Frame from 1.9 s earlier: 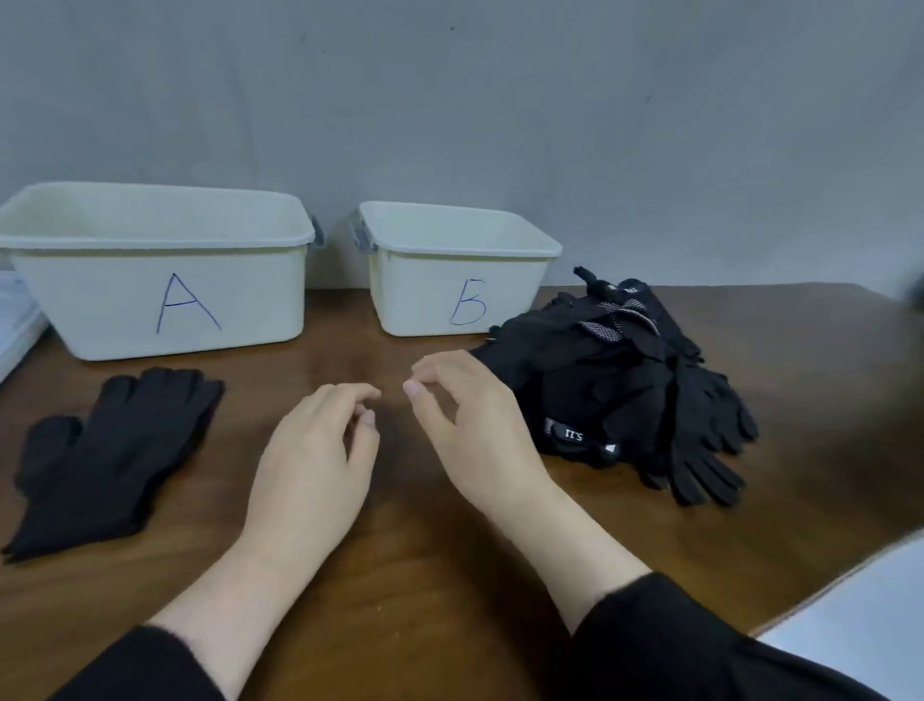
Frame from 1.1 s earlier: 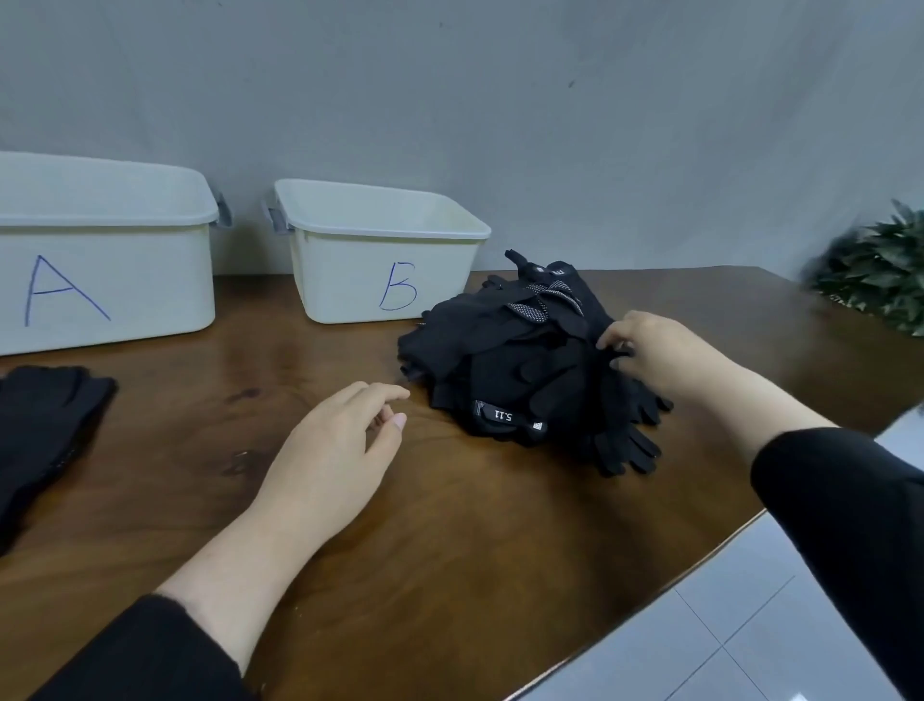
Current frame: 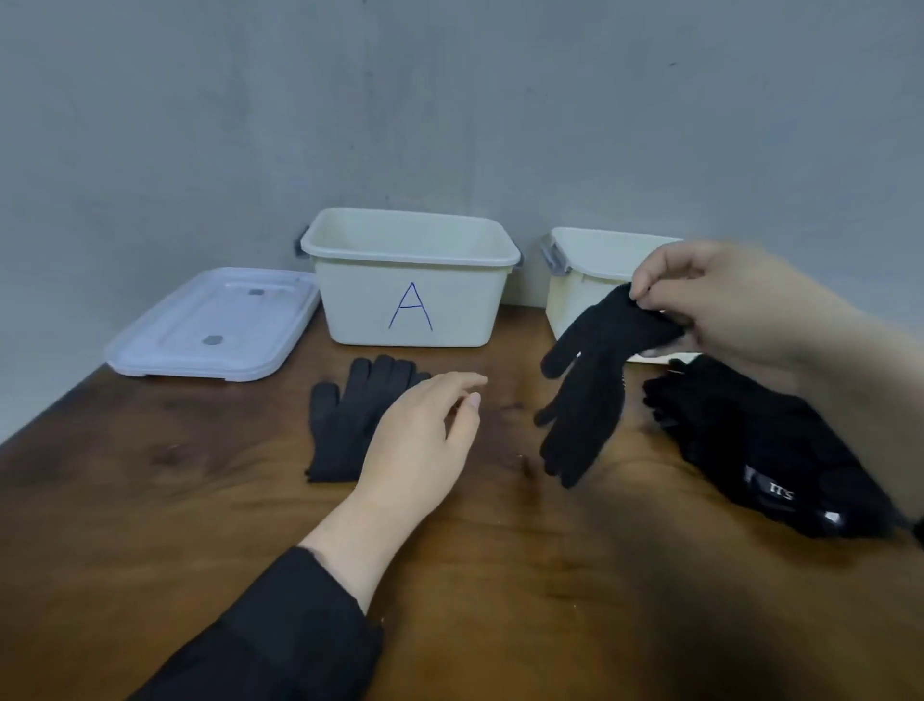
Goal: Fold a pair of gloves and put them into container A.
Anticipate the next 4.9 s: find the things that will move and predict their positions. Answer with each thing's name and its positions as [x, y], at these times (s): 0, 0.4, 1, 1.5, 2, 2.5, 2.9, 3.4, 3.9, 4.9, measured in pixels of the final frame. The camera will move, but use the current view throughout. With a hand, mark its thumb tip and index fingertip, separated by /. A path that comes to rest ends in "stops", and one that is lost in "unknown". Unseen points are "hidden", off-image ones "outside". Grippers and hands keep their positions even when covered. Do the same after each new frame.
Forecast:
black dotted knit glove: [354, 416] [354, 416] [354, 416] [364, 403] [372, 416] [498, 409] [512, 392] [572, 340] [522, 273] [486, 425]
black dotted knit glove: [595, 376] [493, 412] [507, 416] [503, 421] [507, 432] [507, 432] [507, 432] [507, 432] [507, 432] hidden
left hand: [472, 393]/[483, 372] [410, 366]/[423, 351] [499, 457]/[504, 467] [377, 471]/[371, 457] [387, 344]/[389, 359] [482, 359]/[504, 350] [471, 438]/[479, 450] [475, 459]/[494, 460] [431, 381]/[444, 382] [456, 401]/[456, 378]
right hand: [646, 302]/[638, 305] [538, 462]/[529, 462] [528, 475]/[518, 474] [501, 491]/[482, 464] [518, 438]/[504, 413] [537, 389]/[526, 376] [559, 373]/[542, 370] [580, 278]/[554, 277] [546, 228]/[531, 229] [532, 426]/[519, 408]

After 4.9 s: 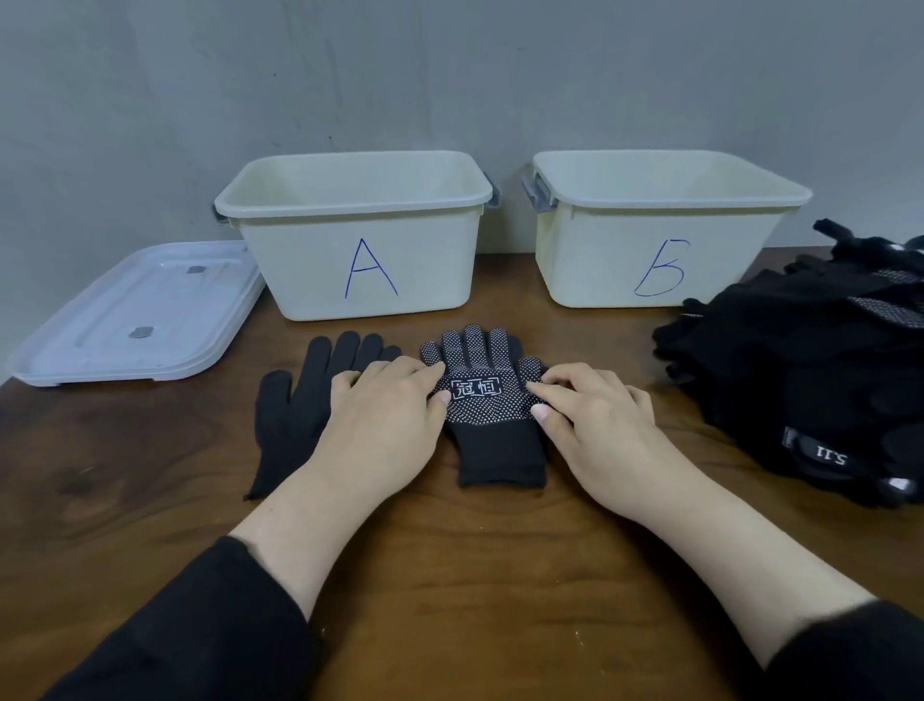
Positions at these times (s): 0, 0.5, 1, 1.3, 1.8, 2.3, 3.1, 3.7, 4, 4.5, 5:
black dotted knit glove: [488, 400] [500, 404] [493, 392] [500, 392] [495, 377] [498, 372] [496, 385] [503, 383] [498, 384] [510, 403] [499, 419]
left hand: [443, 382]/[443, 352] [465, 398]/[469, 355] [516, 462]/[510, 427] [497, 441]/[502, 438] [482, 410]/[488, 383] [467, 421]/[487, 412] [483, 416]/[496, 409] [488, 402]/[492, 368] [491, 420]/[494, 364] [479, 403]/[489, 384] [473, 394]/[479, 388]
right hand: [537, 404]/[522, 381] [551, 403]/[540, 390] [522, 467]/[518, 449] [521, 457]/[526, 443] [524, 403]/[527, 397] [532, 421]/[516, 422] [535, 411]/[530, 419] [520, 395]/[518, 402] [519, 437]/[505, 391] [530, 405]/[519, 378] [508, 411]/[493, 402]

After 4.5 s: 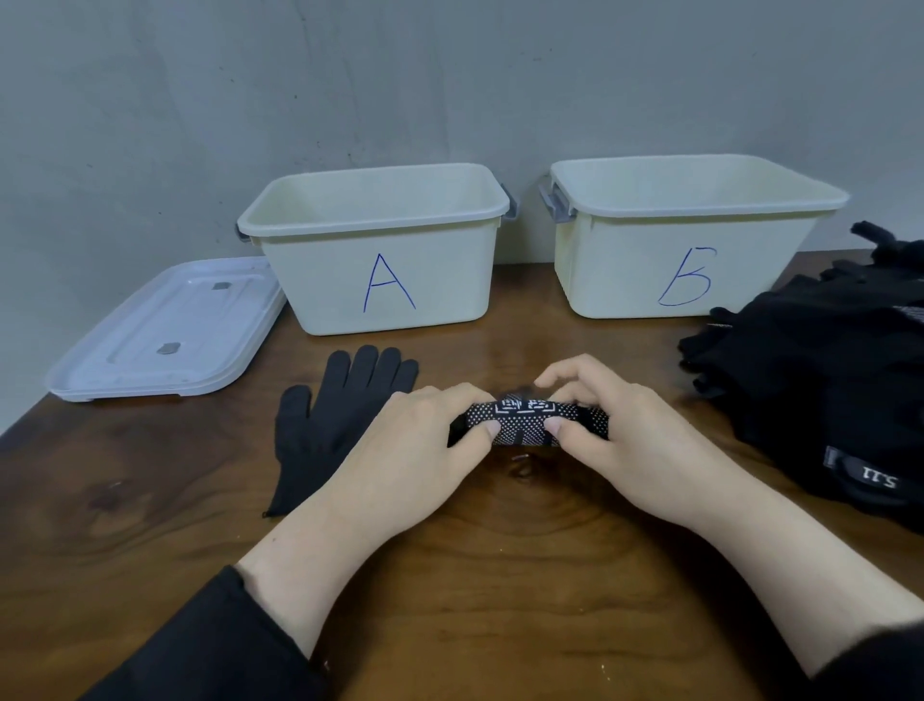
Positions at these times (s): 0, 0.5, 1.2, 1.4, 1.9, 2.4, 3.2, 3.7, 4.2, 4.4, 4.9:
black dotted knit glove: [525, 422] [514, 437] [484, 353] [436, 181] [381, 171] [347, 198] hidden hidden hidden hidden hidden
black dotted knit glove: [525, 425] [514, 440] [487, 355] [440, 184] [384, 173] [347, 198] hidden hidden hidden hidden hidden
black dotted knit glove: [332, 419] [332, 419] [332, 419] [332, 419] [332, 419] [332, 419] [331, 418] [463, 433] [455, 445] [500, 447] [500, 447]
left hand: [495, 419]/[505, 400] [489, 410]/[494, 403] [296, 296]/[307, 282] [280, 243]/[287, 227] [293, 205]/[298, 190] [297, 211]/[298, 194] [304, 420]/[302, 396] [454, 434]/[422, 382] [430, 426]/[425, 424] [532, 410]/[528, 400] [711, 447]/[708, 408]
right hand: [547, 421]/[535, 394] [524, 427]/[509, 417] [523, 371]/[501, 363] [500, 224]/[484, 229] [412, 189]/[421, 193] [390, 181]/[415, 187] [353, 481]/[351, 480] [499, 513]/[498, 498] [509, 456]/[489, 456] [638, 402]/[602, 414] outside

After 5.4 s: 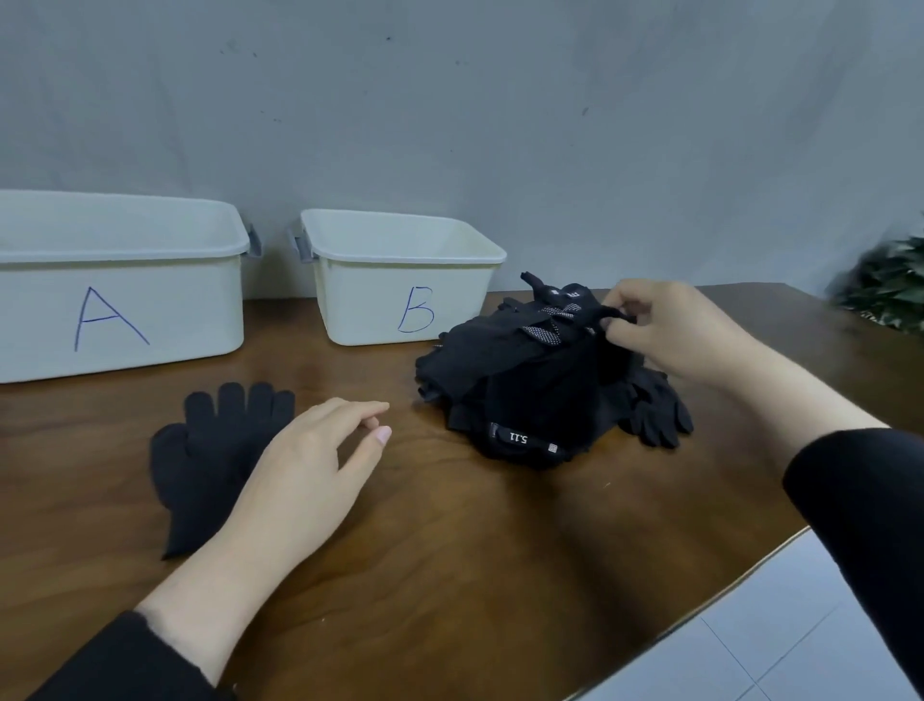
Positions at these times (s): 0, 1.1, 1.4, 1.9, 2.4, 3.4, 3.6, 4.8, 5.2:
black dotted knit glove: [606, 354] [335, 375] [300, 341] [180, 311] [217, 454] [226, 455] [222, 454] [220, 427] [221, 425]
left hand: [386, 427]/[392, 402] [207, 347]/[252, 356] [125, 414]/[153, 411] [63, 411]/[94, 403] [152, 449]/[166, 421] [199, 428]/[192, 409] [191, 421]/[186, 395] [205, 470]/[204, 421] [208, 481]/[225, 442]
right hand: [603, 325]/[608, 331] [366, 315]/[375, 324] [302, 265]/[301, 274] [194, 283]/[181, 284] [213, 512]/[209, 488] [221, 505]/[215, 494] [237, 523]/[234, 494] [248, 465]/[241, 434] [238, 490]/[225, 449]

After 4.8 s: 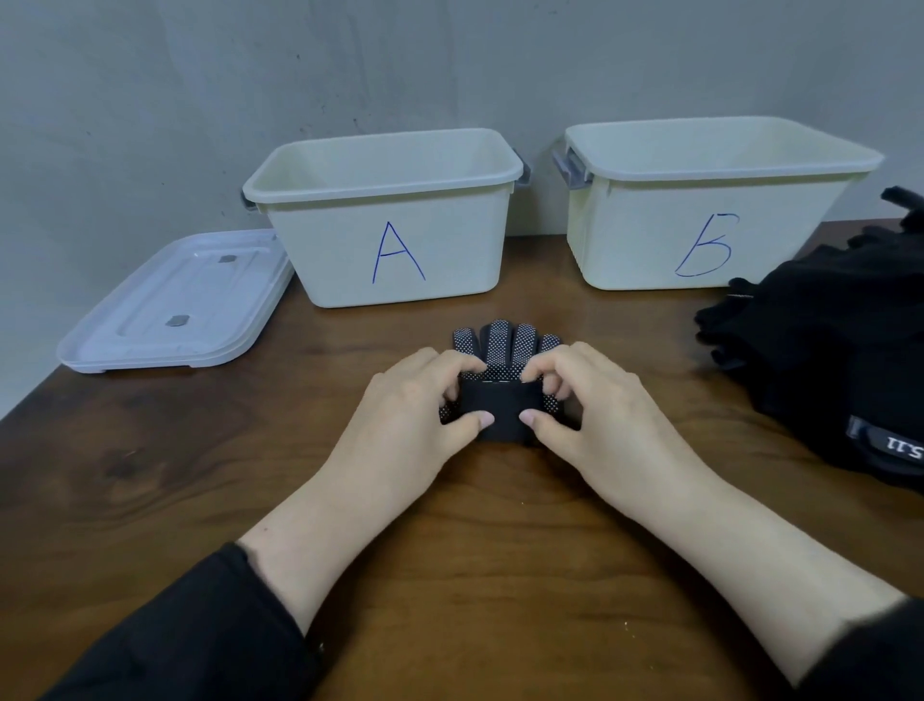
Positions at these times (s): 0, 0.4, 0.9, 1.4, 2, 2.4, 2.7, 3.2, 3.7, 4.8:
black dotted knit glove: [501, 409] [503, 416] [504, 409] [509, 405] [516, 386] [504, 390] [507, 382] [516, 400] [514, 412] [394, 87]
black dotted knit glove: [501, 373] [501, 371] [504, 372] [505, 373] [508, 368] [502, 370] [507, 373] [516, 402] [520, 412] [414, 109]
left hand: [488, 416]/[487, 365] [496, 430]/[501, 389] [482, 416]/[499, 394] [479, 396]/[488, 390] [503, 410]/[506, 364] [482, 404]/[478, 349] [472, 384]/[482, 366] [482, 382]/[485, 359] [484, 389]/[488, 370] [287, 175]/[302, 188]
right hand: [525, 418]/[522, 384] [516, 442]/[501, 396] [530, 411]/[513, 393] [537, 399]/[529, 393] [529, 398]/[518, 377] [528, 404]/[511, 362] [536, 388]/[519, 366] [545, 381]/[525, 381] [522, 408]/[503, 391] [437, 111]/[434, 111]

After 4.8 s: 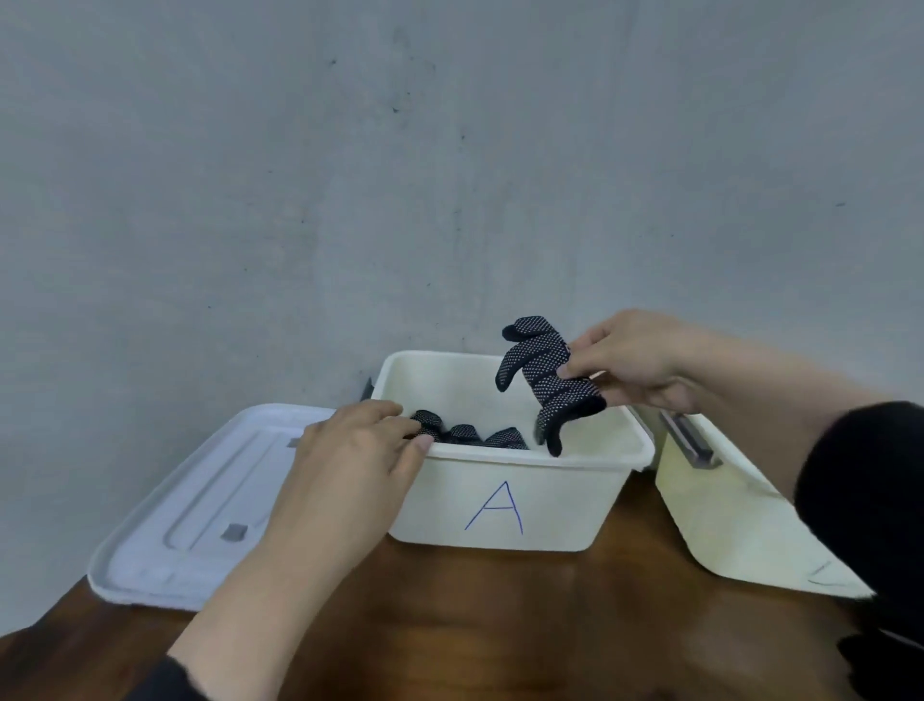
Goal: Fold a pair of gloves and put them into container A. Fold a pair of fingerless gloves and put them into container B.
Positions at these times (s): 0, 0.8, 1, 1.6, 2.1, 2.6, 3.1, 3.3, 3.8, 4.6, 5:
black dotted knit glove: [552, 382] [456, 420] [456, 420] hidden hidden hidden hidden hidden hidden hidden hidden
black dotted knit glove: [546, 376] [459, 415] [459, 415] [459, 415] hidden hidden hidden hidden hidden hidden hidden
pair of black fingerless gloves: outside outside outside outside outside outside outside outside [585, 682] [523, 638] [485, 634]
left hand: [421, 437]/[420, 432] [423, 429]/[411, 420] [446, 418]/[448, 411] outside outside outside outside outside [567, 692]/[570, 674] outside/[533, 682] outside/[496, 675]
right hand: [567, 380]/[561, 377] [493, 374]/[501, 394] [526, 333]/[522, 357] outside outside outside outside outside outside outside outside

